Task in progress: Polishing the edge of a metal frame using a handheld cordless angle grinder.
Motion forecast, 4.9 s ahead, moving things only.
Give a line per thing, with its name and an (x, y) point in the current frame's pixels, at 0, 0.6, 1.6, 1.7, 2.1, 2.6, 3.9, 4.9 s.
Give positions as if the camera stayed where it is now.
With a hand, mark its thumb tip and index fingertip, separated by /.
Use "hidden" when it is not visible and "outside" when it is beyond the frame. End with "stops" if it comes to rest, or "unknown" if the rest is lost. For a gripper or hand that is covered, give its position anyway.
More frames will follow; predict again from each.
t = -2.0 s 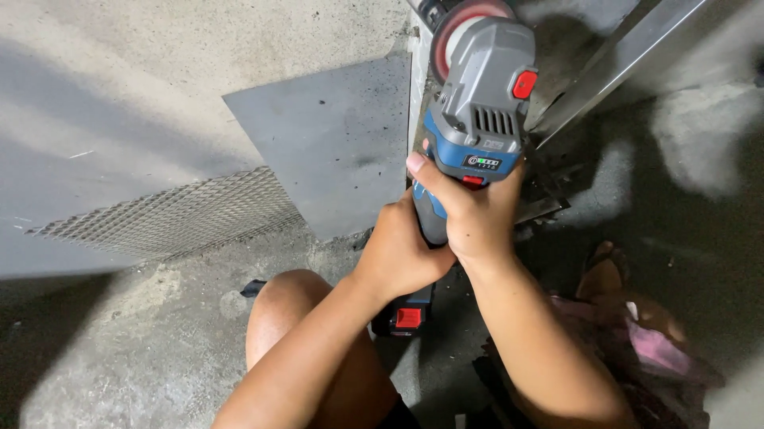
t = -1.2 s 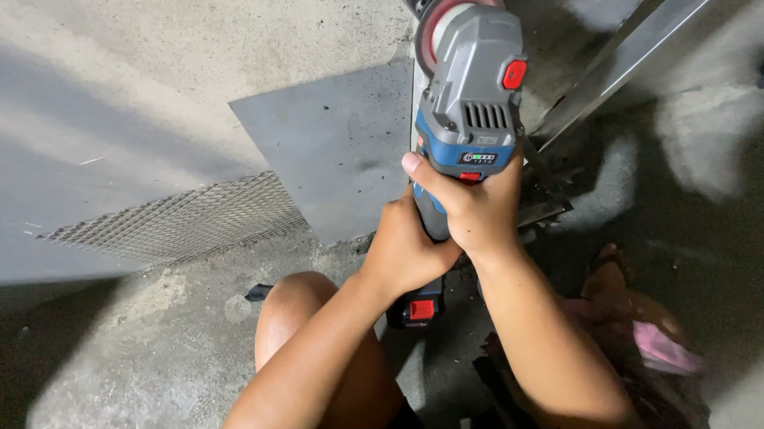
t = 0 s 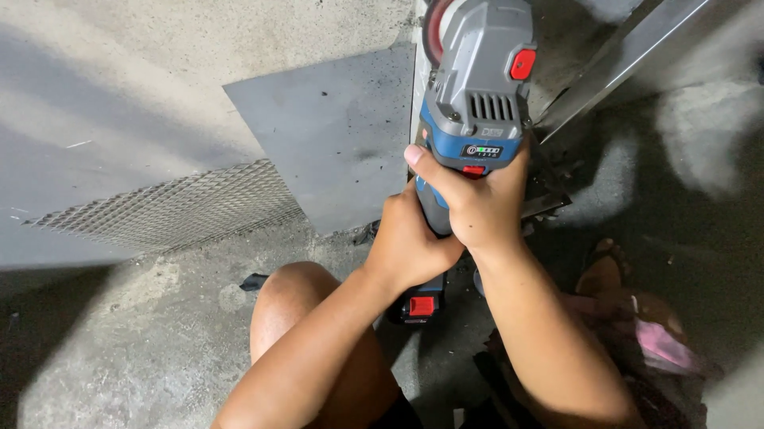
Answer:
left hand: (458, 216)/(445, 211) (456, 219)/(445, 209) (457, 216)/(447, 208) (459, 217)/(449, 210) (456, 218)/(450, 208) (453, 222)/(449, 208) (454, 234)/(453, 205) (455, 223)/(449, 209)
right hand: (403, 145)/(436, 122) (407, 146)/(438, 129) (404, 145)/(442, 121) (404, 145)/(436, 124) (404, 143)/(439, 123) (405, 150)/(454, 111) (418, 150)/(453, 127) (406, 153)/(444, 120)

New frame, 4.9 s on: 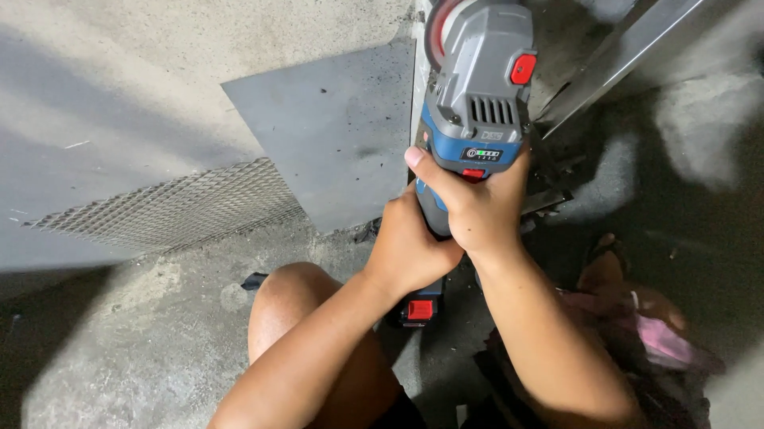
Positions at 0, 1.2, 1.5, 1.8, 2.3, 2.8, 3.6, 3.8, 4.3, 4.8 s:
right hand: (405, 153)/(443, 119) (412, 146)/(449, 125) (417, 146)/(456, 125) (414, 151)/(454, 125) (405, 151)/(444, 124) (394, 152)/(441, 108) (402, 148)/(438, 120) (405, 148)/(438, 129) (414, 151)/(444, 133) (411, 152)/(442, 134)

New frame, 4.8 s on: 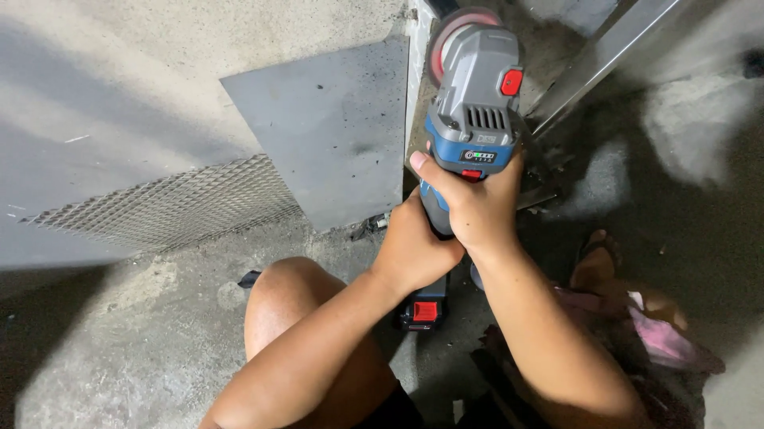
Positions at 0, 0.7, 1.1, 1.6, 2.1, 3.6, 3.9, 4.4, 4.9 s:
blue and grey cordless angle grinder: (464, 170) (458, 167) (460, 166) (462, 167) (468, 161) (534, 151) (544, 151) (544, 155) (494, 165)
left hand: (454, 233)/(446, 203) (455, 231)/(446, 193) (455, 230)/(445, 198) (450, 227)/(447, 202) (458, 216)/(452, 201) (524, 251)/(509, 251) (537, 247)/(530, 255) (541, 256)/(530, 265) (481, 260)/(472, 212)
right hand: (411, 154)/(441, 136) (398, 148)/(437, 111) (403, 148)/(439, 122) (406, 150)/(438, 129) (410, 143)/(449, 117) (509, 139)/(499, 96) (533, 122)/(503, 100) (535, 129)/(498, 102) (445, 158)/(466, 121)

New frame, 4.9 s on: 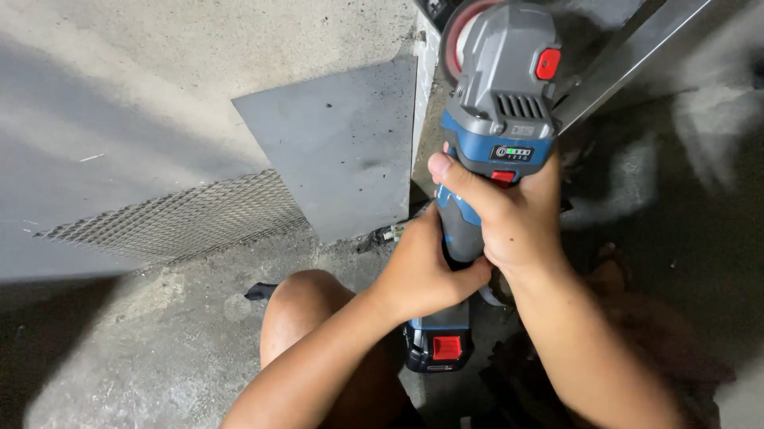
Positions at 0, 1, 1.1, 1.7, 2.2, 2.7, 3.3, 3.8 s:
blue and grey cordless angle grinder: (492, 173) (477, 174) (477, 174) (474, 175) (473, 173) (480, 169) (479, 172) (476, 176)
left hand: (482, 266)/(471, 220) (472, 247)/(456, 206) (469, 247)/(456, 210) (458, 249)/(450, 216) (463, 245)/(449, 212) (464, 243)/(449, 209) (459, 248)/(447, 213) (465, 246)/(451, 212)
right hand: (444, 167)/(464, 131) (429, 159)/(455, 124) (431, 160)/(459, 120) (430, 161)/(455, 127) (425, 163)/(450, 131) (435, 159)/(458, 125) (436, 162)/(462, 128) (432, 167)/(456, 131)

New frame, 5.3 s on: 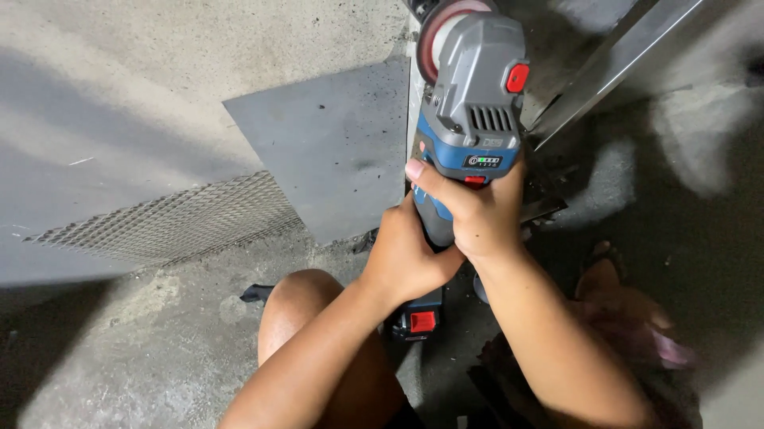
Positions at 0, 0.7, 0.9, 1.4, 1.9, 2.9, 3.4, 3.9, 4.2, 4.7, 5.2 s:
blue and grey cordless angle grinder: (466, 175) (467, 170) (465, 166) (463, 173) (461, 176) (455, 179) (461, 179) (455, 174) (455, 172) (481, 158) (478, 153)
left hand: (455, 232)/(440, 225) (458, 243)/(446, 209) (464, 240)/(448, 206) (448, 229)/(435, 225) (439, 239)/(434, 228) (448, 241)/(437, 206) (449, 236)/(445, 223) (459, 240)/(446, 200) (455, 244)/(443, 206) (454, 219)/(437, 196) (475, 203)/(452, 186)
right hand: (400, 160)/(432, 138) (404, 153)/(437, 138) (395, 152)/(432, 130) (402, 158)/(432, 137) (406, 159)/(436, 146) (403, 168)/(449, 122) (408, 169)/(447, 140) (398, 166)/(435, 111) (410, 167)/(435, 117) (423, 134)/(471, 107) (423, 131)/(490, 80)

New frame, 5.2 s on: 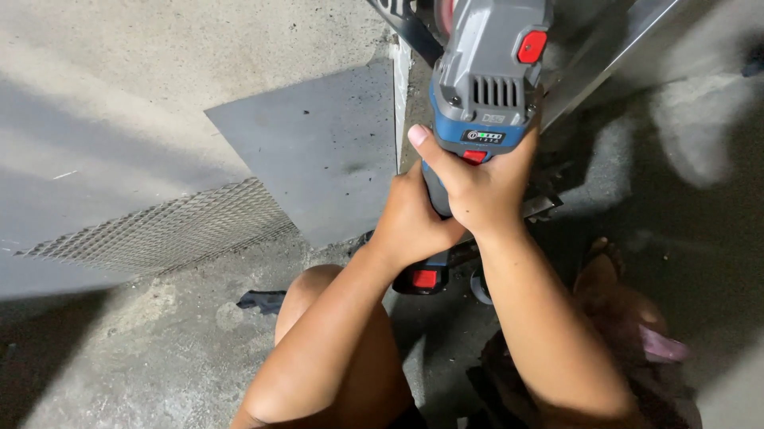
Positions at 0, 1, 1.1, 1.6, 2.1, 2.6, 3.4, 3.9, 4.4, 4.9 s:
blue and grey cordless angle grinder: (470, 151) (484, 150) (479, 154) (487, 141) (467, 142) (427, 210) (325, 269) (335, 262) (340, 258) (345, 258)
left hand: (469, 202)/(446, 185) (471, 203)/(451, 189) (473, 205)/(454, 189) (471, 209)/(454, 189) (452, 221)/(438, 188) (430, 264)/(410, 243) (369, 312)/(369, 307) (385, 303)/(376, 297) (390, 302)/(380, 295) (392, 304)/(384, 296)
right hand: (413, 131)/(479, 78) (425, 134)/(475, 91) (415, 143)/(467, 89) (434, 116)/(479, 90) (425, 127)/(457, 91) (375, 196)/(444, 147) (511, 297)/(511, 276) (490, 299)/(490, 268) stops

